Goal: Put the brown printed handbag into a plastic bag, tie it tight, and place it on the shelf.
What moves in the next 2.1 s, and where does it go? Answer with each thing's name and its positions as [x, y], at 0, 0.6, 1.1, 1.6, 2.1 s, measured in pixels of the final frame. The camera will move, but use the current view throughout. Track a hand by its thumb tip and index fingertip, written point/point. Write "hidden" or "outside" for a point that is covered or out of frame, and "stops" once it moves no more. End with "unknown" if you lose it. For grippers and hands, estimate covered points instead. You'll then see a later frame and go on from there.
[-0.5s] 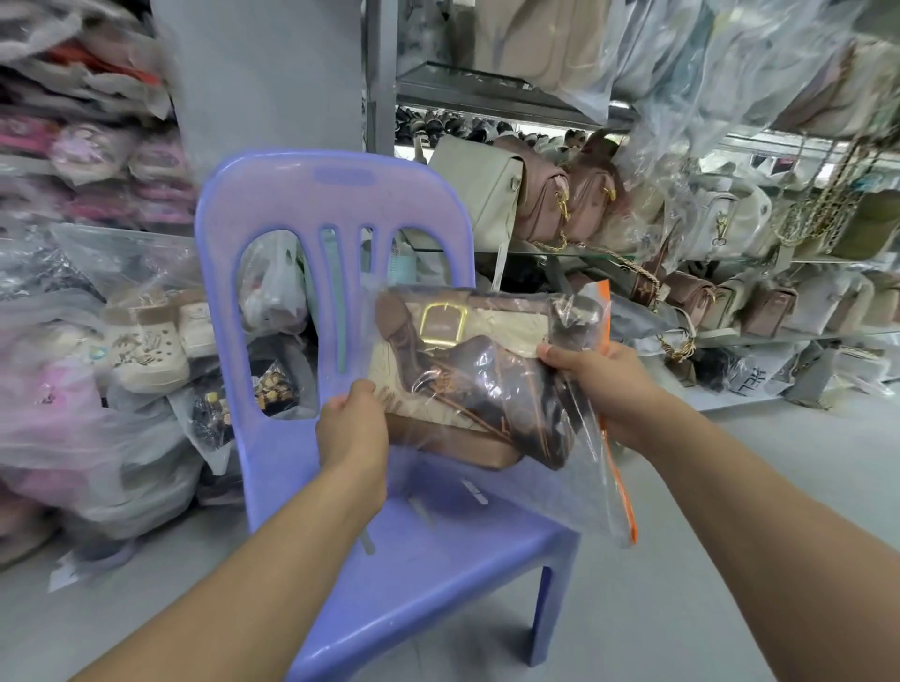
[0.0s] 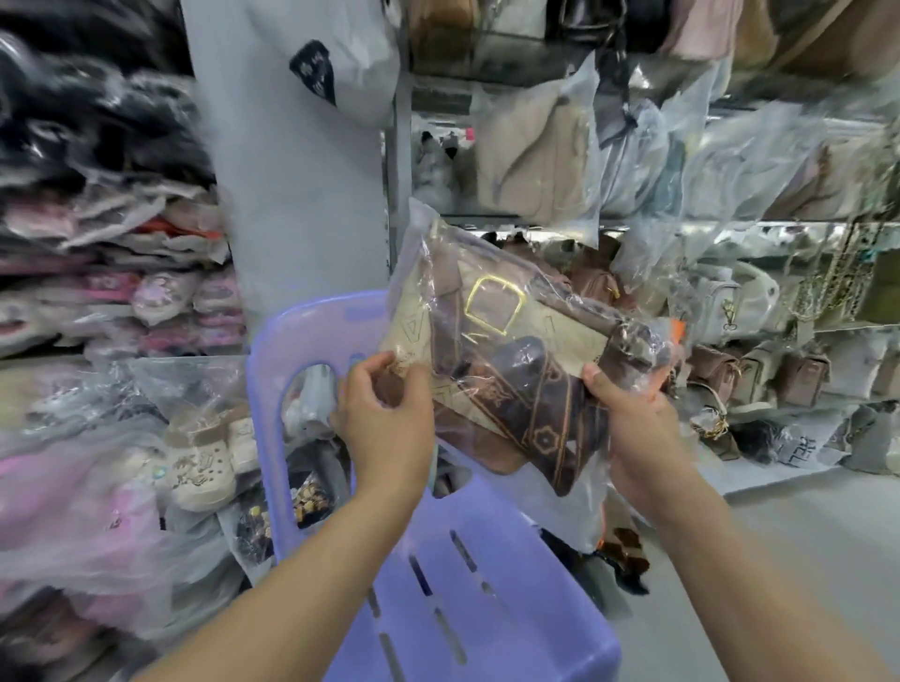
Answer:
brown printed handbag in clear plastic bag: [517, 363] [498, 129] [485, 132] [465, 142] [461, 139]
left hand: [419, 357]/[402, 351] [409, 129]/[401, 136] [407, 147]/[409, 155] [393, 162]/[411, 179] [405, 138]/[427, 177]
right hand: [580, 368]/[579, 372] [551, 107]/[565, 121] [512, 96]/[523, 99] [481, 111]/[492, 116] [467, 116]/[495, 126]

